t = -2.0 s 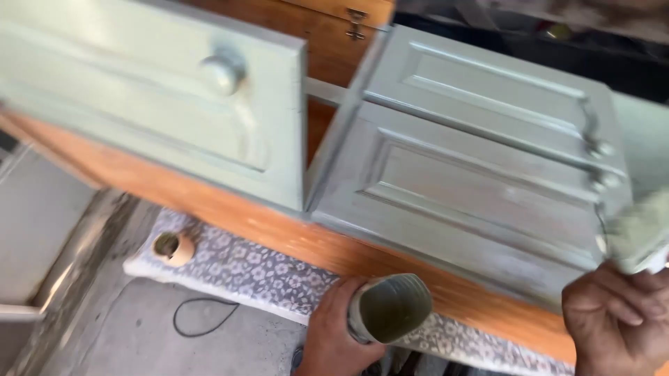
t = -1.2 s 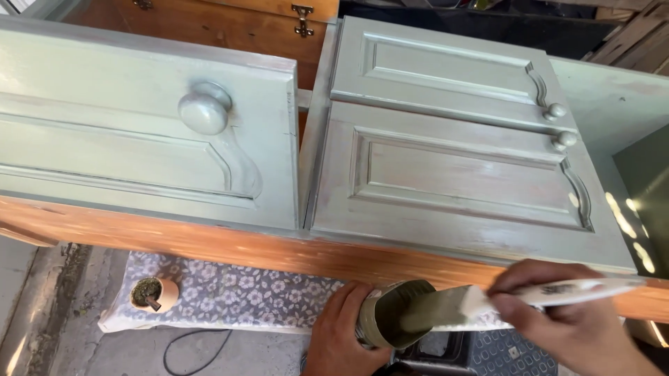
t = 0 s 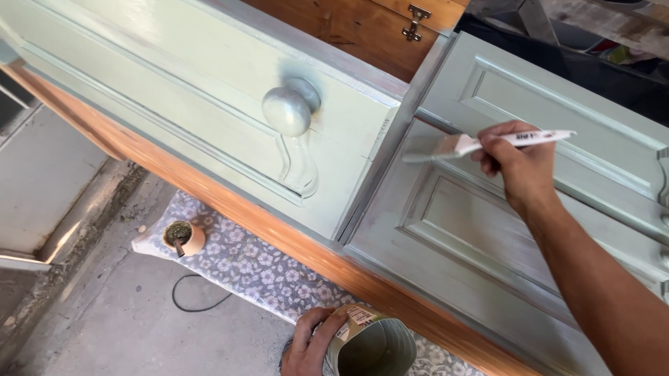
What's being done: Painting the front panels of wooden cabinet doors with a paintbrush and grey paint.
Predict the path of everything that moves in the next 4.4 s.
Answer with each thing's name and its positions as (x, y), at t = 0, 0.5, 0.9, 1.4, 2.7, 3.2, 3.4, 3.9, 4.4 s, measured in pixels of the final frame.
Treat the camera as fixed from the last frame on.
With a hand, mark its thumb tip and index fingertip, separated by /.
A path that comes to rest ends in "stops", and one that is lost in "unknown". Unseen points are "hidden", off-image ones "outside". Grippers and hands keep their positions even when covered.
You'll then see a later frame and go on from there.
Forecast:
white-handled paintbrush: (481, 143) (500, 158) (499, 177) (498, 187) (474, 272) outside (542, 324) outside outside
open tin can of paint: (370, 343) (372, 345) (378, 353) (374, 360) outside outside outside outside outside
left hand: (366, 343)/(347, 312) (357, 344)/(346, 318) (368, 356)/(353, 321) outside/(349, 319) outside/(336, 360) outside/(350, 368) outside outside outside
right hand: (482, 138)/(481, 138) (506, 152)/(509, 150) (506, 174)/(505, 172) (504, 185)/(510, 184) (474, 268)/(476, 269) outside (558, 324)/(555, 318) outside outside

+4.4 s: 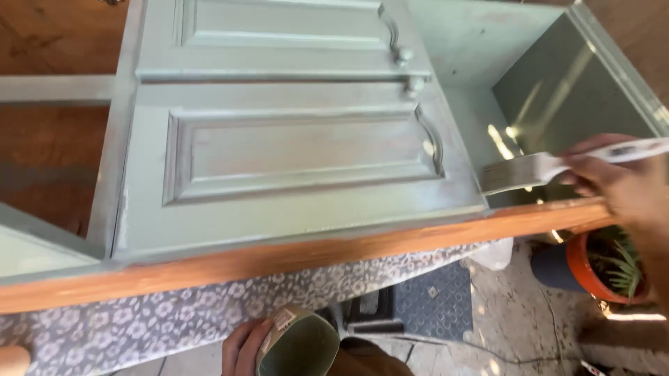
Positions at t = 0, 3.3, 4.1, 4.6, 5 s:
white-handled paintbrush: (570, 162) (502, 80) (373, 56) (367, 67) (358, 64)
open tin can of paint: (298, 343) (315, 319) stops
left hand: (275, 346)/(274, 321) (287, 320)/(287, 318) (287, 329)/(289, 326) stops
right hand: (560, 155)/(561, 151) (500, 73)/(504, 73) (362, 48)/(380, 44) (352, 58)/(374, 58) (341, 50)/(355, 55)

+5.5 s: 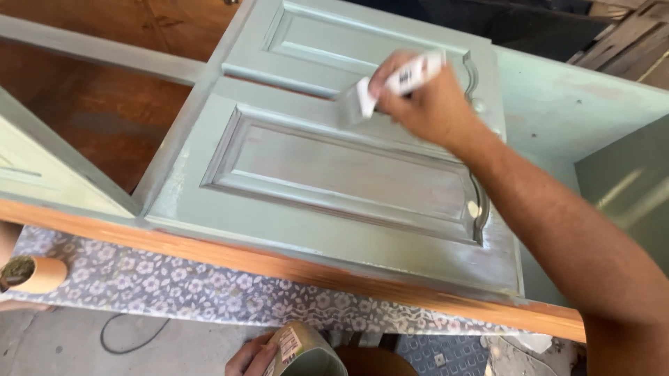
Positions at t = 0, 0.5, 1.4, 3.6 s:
white-handled paintbrush: (382, 91) (462, 130) (264, 101) (520, 69)
open tin can of paint: (308, 353) (292, 351) (215, 345) (277, 329)
left hand: (282, 365)/(274, 340) (274, 356)/(263, 335) (197, 353)/(195, 327) (247, 323)/(253, 316)
right hand: (375, 97)/(378, 99) (457, 150)/(448, 135) (268, 112)/(264, 105) (507, 55)/(508, 68)

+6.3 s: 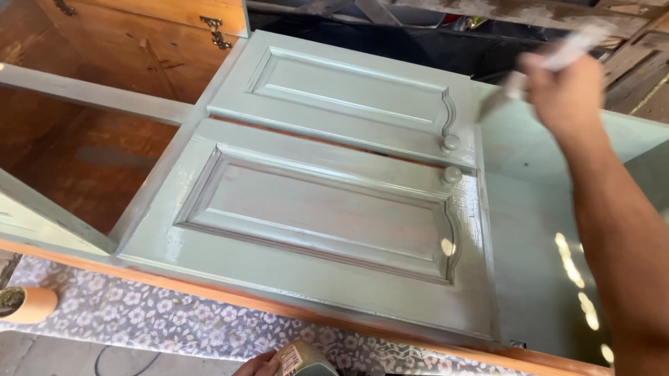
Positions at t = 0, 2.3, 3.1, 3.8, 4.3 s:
white-handled paintbrush: (533, 75) (518, 116) (546, 156) (554, 156) (505, 137)
left hand: (277, 354)/(274, 354) (260, 348)/(269, 343) (283, 362)/(289, 352) (285, 360)/(290, 356) unknown
right hand: (529, 58)/(531, 75) (511, 102)/(516, 113) (552, 151)/(561, 154) (552, 146)/(556, 149) (522, 135)/(524, 135)

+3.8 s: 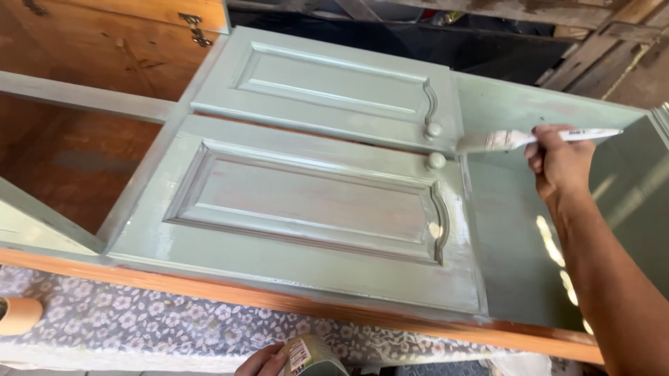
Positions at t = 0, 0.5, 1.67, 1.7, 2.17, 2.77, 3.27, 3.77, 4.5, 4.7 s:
white-handled paintbrush: (531, 138) (485, 122) (517, 164) (506, 169) (553, 189) outside outside outside outside outside
open tin can of paint: (311, 358) hidden (316, 375) (315, 375) outside outside outside outside outside outside
right hand: (529, 128)/(533, 131) (501, 119)/(503, 119) (520, 157)/(529, 158) (518, 160)/(525, 162) (558, 179)/(564, 184) outside outside outside outside outside

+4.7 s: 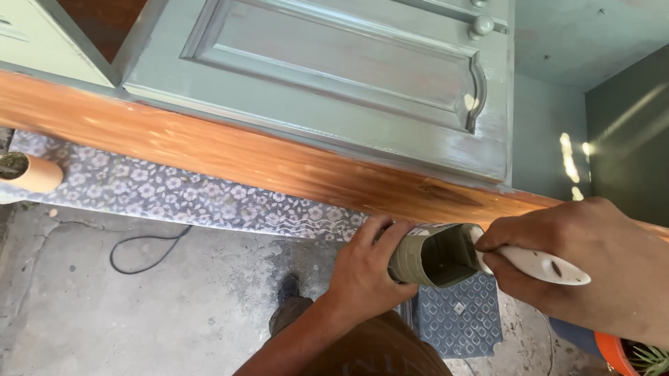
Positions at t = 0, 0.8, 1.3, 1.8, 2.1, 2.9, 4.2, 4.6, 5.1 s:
white-handled paintbrush: (504, 256) (331, 201) (240, 172) (231, 157) (316, 181) (440, 215) (522, 267) (458, 239) (363, 224)
open tin can of paint: (437, 256) (354, 225) (169, 244) (151, 248) (163, 244) (192, 238) (216, 244) stops
left hand: (414, 282)/(411, 224) (335, 256)/(323, 199) (177, 276)/(136, 222) (154, 276)/(123, 224) (170, 269)/(139, 217) (209, 269)/(187, 210) (232, 276)/(210, 214) (238, 276)/(217, 216) (234, 267)/(213, 215)

